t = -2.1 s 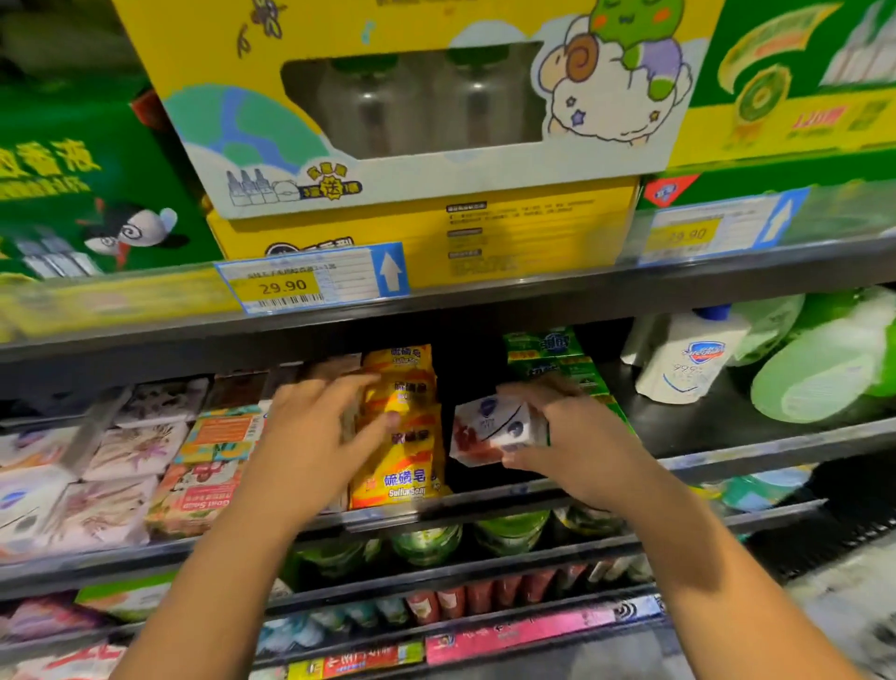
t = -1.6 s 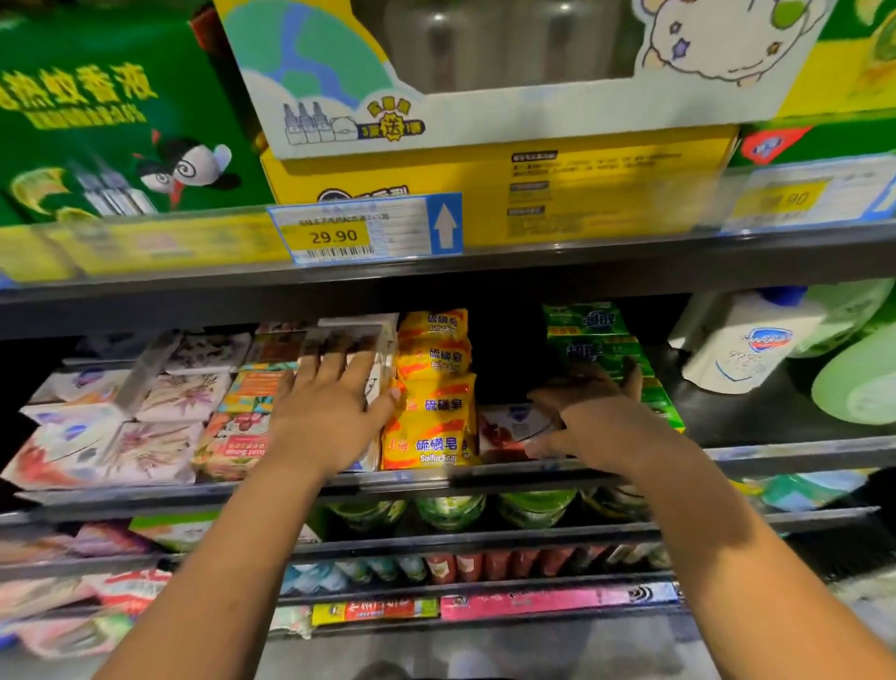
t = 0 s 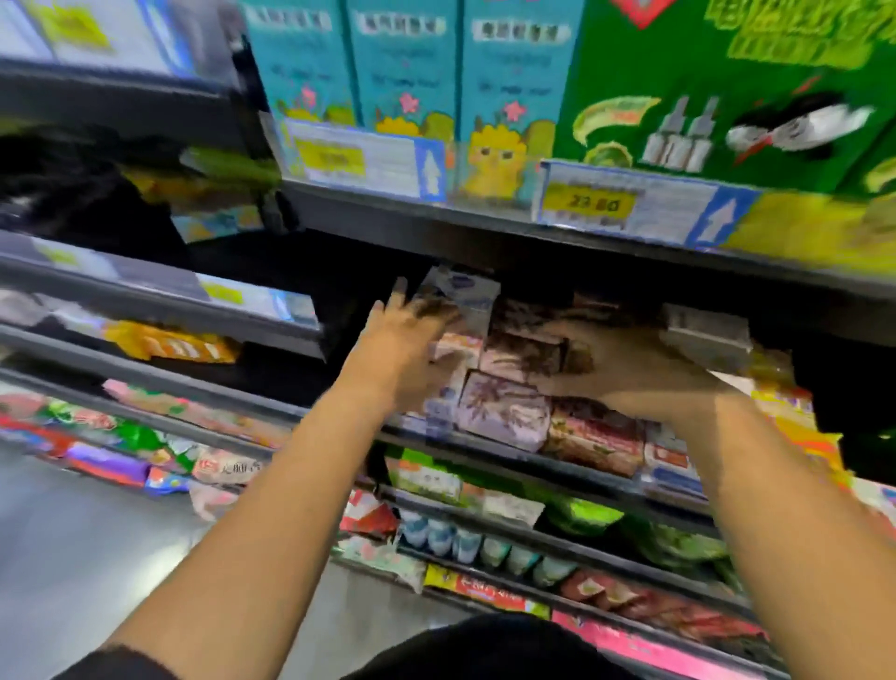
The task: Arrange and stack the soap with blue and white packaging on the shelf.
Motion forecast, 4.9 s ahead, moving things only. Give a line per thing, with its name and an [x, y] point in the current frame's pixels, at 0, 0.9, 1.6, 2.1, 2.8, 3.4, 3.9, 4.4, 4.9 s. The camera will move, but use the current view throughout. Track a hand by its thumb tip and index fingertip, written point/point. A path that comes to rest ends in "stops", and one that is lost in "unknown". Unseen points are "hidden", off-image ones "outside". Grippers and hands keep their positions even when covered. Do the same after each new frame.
white and peach Safeguard soap box: [451, 344] [435, 339] [514, 331] [855, 407] outside [895, 464] outside outside hidden
blue and white Safeguard soap box: [459, 296] [452, 289] [618, 330] outside outside outside [858, 411] [892, 419] hidden
left hand: [449, 354]/[456, 310] [435, 358]/[420, 335] [510, 351]/[495, 306] [875, 442]/[838, 382] outside/[894, 426] outside/[864, 456] [872, 507]/[854, 450] [886, 514]/[849, 453] [682, 404]/[653, 395]
right hand: [532, 385]/[533, 327] [459, 314]/[465, 290] [633, 352]/[644, 328] outside outside outside outside/[849, 403] outside/[878, 417] [806, 409]/[792, 390]

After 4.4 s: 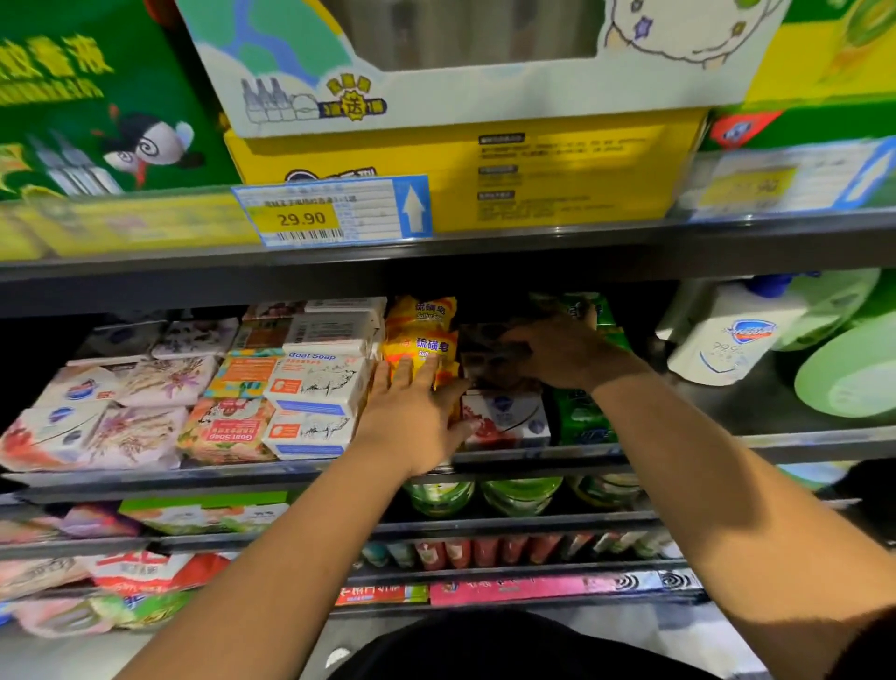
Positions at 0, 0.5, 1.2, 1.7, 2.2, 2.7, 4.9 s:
blue and white Safeguard soap box: [490, 336] hidden hidden hidden hidden hidden [425, 310]
blue and white Safeguard soap box: [119, 339] [119, 339] [122, 325] [108, 310] [122, 302] [174, 317] [396, 380]
white and tan Safeguard soap box: hidden hidden hidden [95, 341] [95, 341] [96, 343] [312, 347]
left hand: [477, 419]/[468, 375] [268, 382]/[266, 379] [94, 400]/[89, 374] [89, 398]/[88, 383] [96, 400]/[91, 373] [79, 358]/[77, 376] [269, 324]/[276, 299]
right hand: [494, 363]/[495, 337] [373, 354]/[385, 338] [110, 355]/[129, 316] [108, 347]/[91, 310] [126, 328]/[138, 305] [155, 347]/[171, 310] [375, 401]/[419, 357]

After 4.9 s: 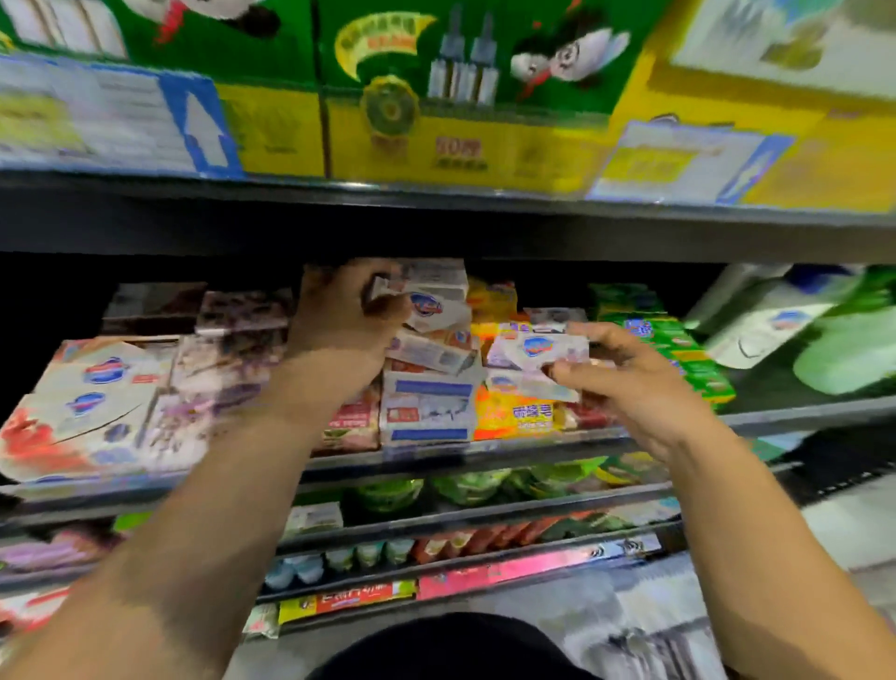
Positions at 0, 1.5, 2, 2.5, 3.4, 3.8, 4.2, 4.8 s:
blue and white Safeguard soap box: [536, 362] [549, 318] [544, 320] [549, 317] [570, 318] hidden hidden hidden
white and tan Safeguard soap box: [427, 325] [430, 317] [432, 321] [434, 319] [490, 309] [572, 328] [561, 286] [539, 295]
left hand: [411, 296]/[402, 270] [448, 353]/[422, 287] [449, 350]/[423, 285] [453, 349]/[424, 286] [507, 340]/[477, 270] [567, 337]/[546, 274] [405, 310]/[390, 283] [170, 361]/[138, 352]
right hand: [547, 381]/[558, 339] [543, 312]/[538, 278] [547, 324]/[552, 273] [545, 323]/[543, 321] [550, 325]/[552, 331] [576, 371]/[579, 317] [575, 296]/[572, 276] [605, 306]/[594, 291]

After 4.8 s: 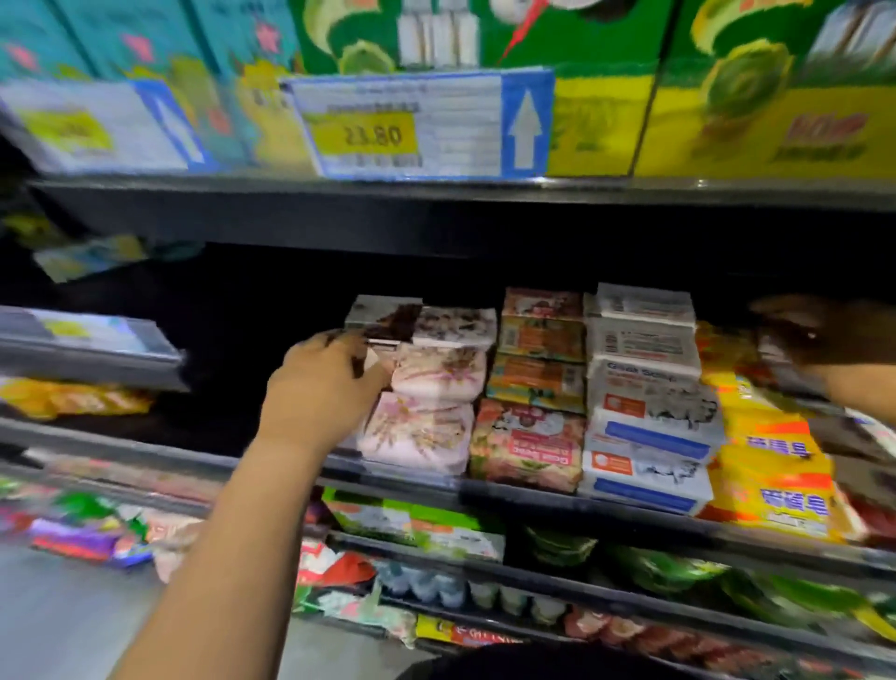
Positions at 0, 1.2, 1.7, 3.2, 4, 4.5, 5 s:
white and tan Safeguard soap box: [784, 344] [806, 329] stops
white and red pomegranate soap box: hidden [379, 414] [381, 416] [652, 381] [757, 422] [769, 419] [803, 413]
white and peach Safeguard soap box: [375, 359] [341, 359] [334, 346] outside [846, 359] stops
left hand: [386, 363]/[361, 351] [311, 413]/[301, 404] [304, 408]/[274, 408] [719, 360]/[687, 328] outside/[848, 383] [881, 442]/[816, 363] [892, 456]/[859, 410]
right hand: outside/[873, 348] [346, 377]/[369, 336] [339, 356]/[347, 315] outside [895, 383]/[887, 346] outside outside

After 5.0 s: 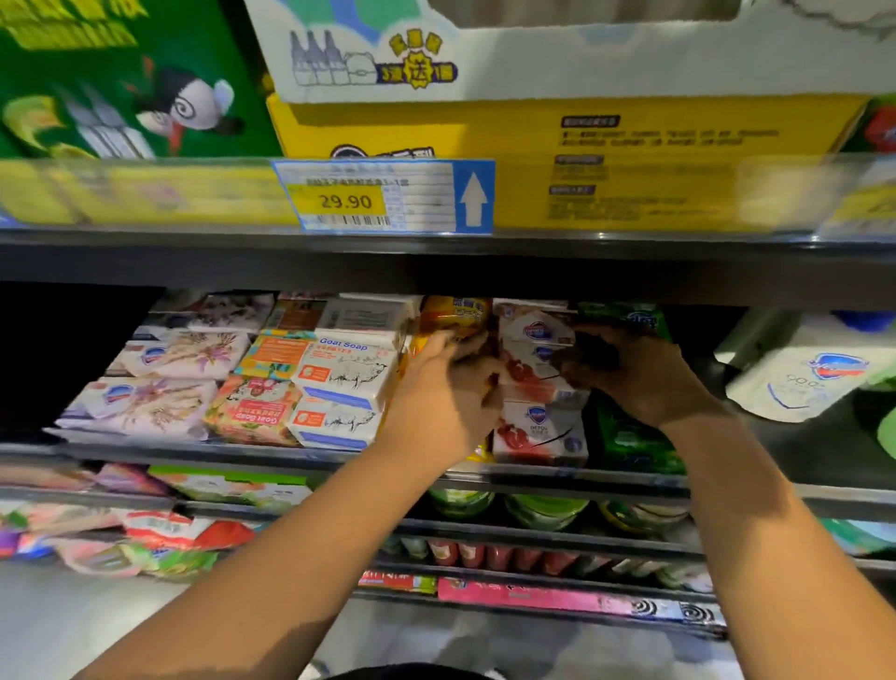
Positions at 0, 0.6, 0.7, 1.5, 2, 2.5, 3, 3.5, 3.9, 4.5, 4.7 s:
white and red pomegranate soap box: [190, 301] [190, 301] [190, 301] [186, 304] [188, 297] [168, 268] [212, 279] [197, 270] [265, 332] [535, 442] [536, 426]
blue and white Safeguard soap box: hidden [163, 331] [163, 331] [163, 331] [163, 331] [163, 331] [171, 322] [148, 308] [174, 310] [431, 343] [487, 342]
left hand: [492, 397]/[489, 364] [136, 393]/[142, 386] [102, 398]/[121, 391] [127, 381]/[131, 360] [128, 380]/[130, 359] [135, 337]/[119, 326] [180, 339]/[168, 330] [133, 308]/[92, 286] [128, 304]/[113, 289] [409, 319]/[408, 319] [473, 324]/[463, 311]
right hand: [552, 358]/[562, 323] [305, 345]/[316, 326] [247, 349]/[261, 330] [173, 327]/[185, 278] [186, 330]/[179, 284] [153, 273]/[146, 245] [191, 280]/[201, 246] [175, 265]/[202, 264] [251, 346]/[271, 316] [522, 445]/[571, 419] [539, 421]/[569, 422]

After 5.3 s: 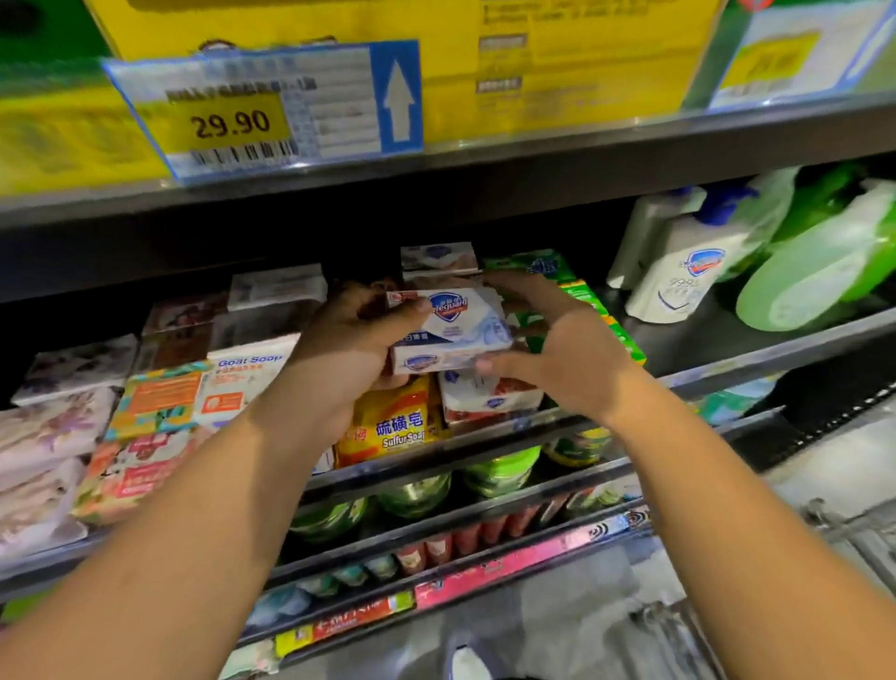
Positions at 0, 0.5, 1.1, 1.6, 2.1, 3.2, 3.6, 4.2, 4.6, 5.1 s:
blue and white Safeguard soap box: [448, 328] [509, 267] [457, 266] [468, 275] stops
white and lavender Safeguard soap box: outside outside outside outside hidden outside outside outside outside [349, 325]
white and orange Safeguard soap box: outside outside outside outside outside outside outside outside [198, 364] [524, 351]
left hand: [423, 301]/[410, 295] [346, 358]/[326, 336] [334, 360]/[313, 319] [330, 366]/[319, 342] outside outside outside outside outside [350, 284]/[355, 304]
right hand: [474, 364]/[485, 277] [520, 284]/[534, 277] [482, 294]/[475, 260] [406, 341]/[421, 331] [126, 409]/[112, 388] outside outside outside [186, 371]/[228, 327] [530, 341]/[562, 312]

